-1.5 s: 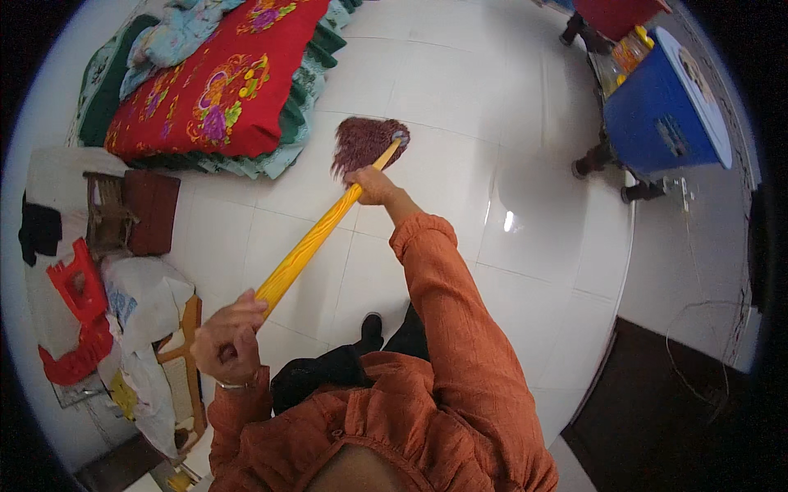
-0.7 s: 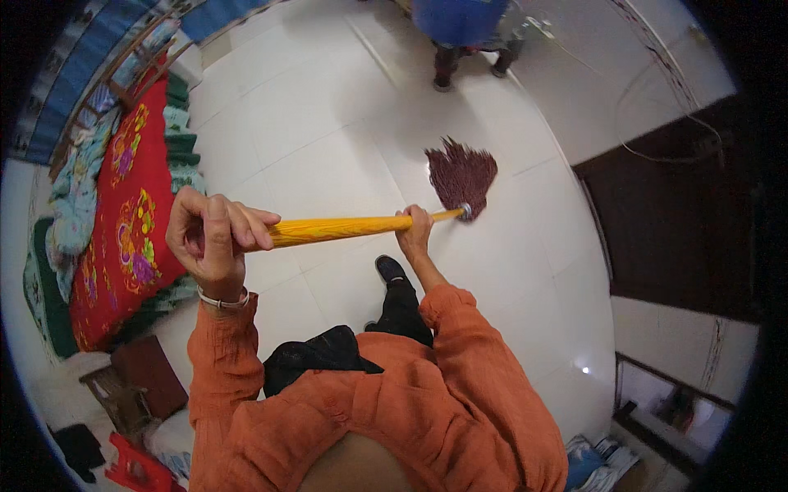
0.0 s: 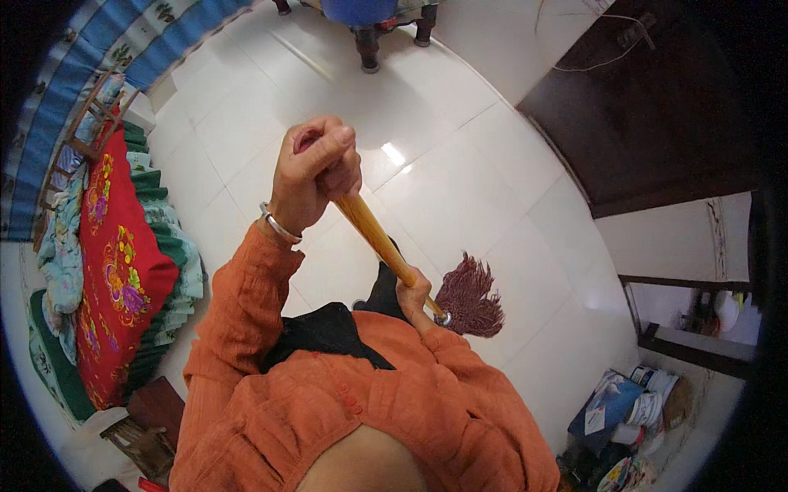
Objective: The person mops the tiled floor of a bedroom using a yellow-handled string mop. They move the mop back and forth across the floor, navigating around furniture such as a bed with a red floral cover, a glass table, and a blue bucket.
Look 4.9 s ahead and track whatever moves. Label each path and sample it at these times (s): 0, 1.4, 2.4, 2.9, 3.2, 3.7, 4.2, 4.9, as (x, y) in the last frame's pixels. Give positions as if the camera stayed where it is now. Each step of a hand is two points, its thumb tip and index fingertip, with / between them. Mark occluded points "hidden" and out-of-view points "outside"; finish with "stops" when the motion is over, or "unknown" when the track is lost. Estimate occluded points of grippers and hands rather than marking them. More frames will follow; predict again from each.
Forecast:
yellow-handled string mop: (396, 263) (410, 84) (280, 413) (341, 436) (408, 390) (508, 327) (461, 410) outside
left hand: (343, 127)/(326, 158) (416, 92)/(412, 95) outside outside outside (466, 414)/(471, 415) outside outside
right hand: (401, 269)/(404, 268) (403, 105)/(403, 93) (294, 383)/(287, 381) (337, 409)/(336, 403) (386, 363)/(386, 354) (487, 294)/(491, 288) (455, 358)/(453, 355) (404, 487)/(400, 486)

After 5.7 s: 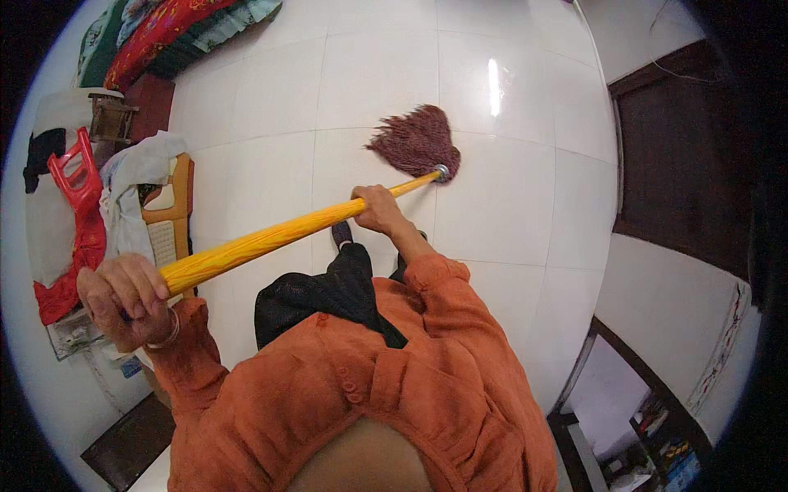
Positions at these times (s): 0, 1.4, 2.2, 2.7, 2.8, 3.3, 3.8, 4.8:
yellow-handled string mop: (347, 210) (212, 333) (260, 353) (399, 313) (425, 313) (436, 370) (231, 348) (364, 368)
left hand: (97, 300)/(115, 309) (140, 427)/(150, 430) (156, 459)/(167, 451) (214, 428)/(227, 422) (234, 425)/(247, 419) outside/(274, 489) (102, 408)/(109, 407) (229, 470)/(234, 456)
right hand: (354, 207)/(357, 203) (245, 311)/(241, 308) (279, 331)/(275, 325) (395, 267)/(395, 261) (420, 264)/(422, 259) (429, 296)/(431, 296) (251, 301)/(252, 300) (367, 329)/(361, 321)

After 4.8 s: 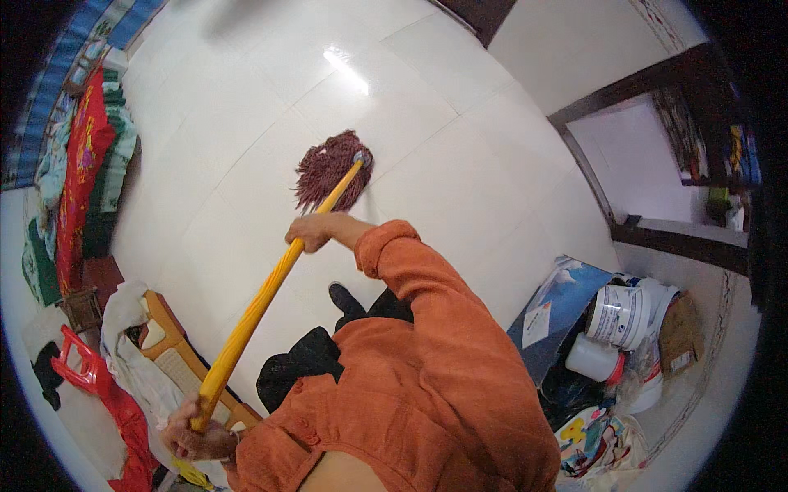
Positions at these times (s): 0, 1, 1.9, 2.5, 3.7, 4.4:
yellow-handled string mop: (293, 252) (475, 158) (230, 360) (325, 360) (360, 386) (256, 423)
left hand: (174, 426)/(187, 416) (387, 160)/(372, 177) (119, 453)/(113, 445) outside (238, 482)/(242, 482) outside
right hand: (309, 247)/(300, 246) (451, 146)/(453, 147) (234, 331)/(234, 327) (308, 323)/(302, 312) (358, 335)/(357, 335) (259, 383)/(237, 374)

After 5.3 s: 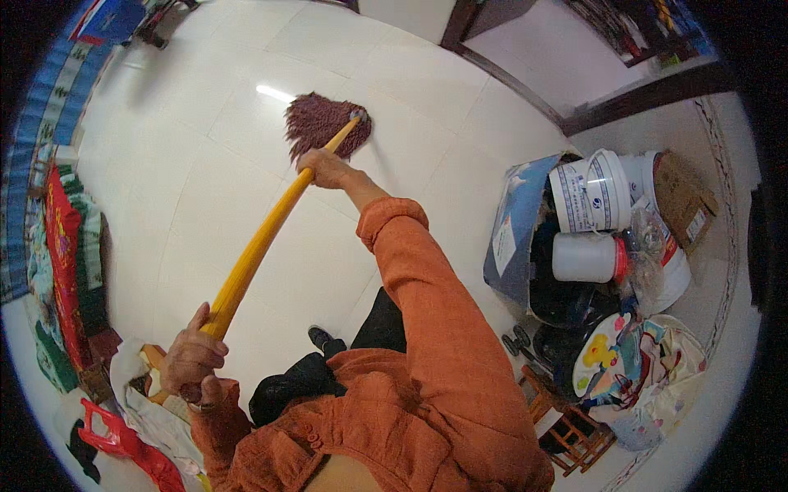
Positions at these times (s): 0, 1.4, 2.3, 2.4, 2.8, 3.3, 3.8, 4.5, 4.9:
yellow-handled string mop: (300, 183) (223, 385) (141, 331) (140, 343) (161, 402) (224, 469) (195, 422) (137, 378) (156, 420)
left hand: (209, 376)/(208, 369) (142, 473)/(153, 472) (120, 417)/(130, 423) (122, 430)/(132, 434) (154, 490)/(166, 491) outside outside (135, 429)/(134, 431) (139, 457)/(144, 466)
right hand: (306, 177)/(304, 174) (271, 326)/(265, 322) (176, 288)/(171, 282) (177, 304)/(170, 297) (198, 372)/(190, 373) (261, 443)/(258, 440) (221, 390)/(218, 388) (145, 341)/(151, 340) (181, 394)/(175, 391)

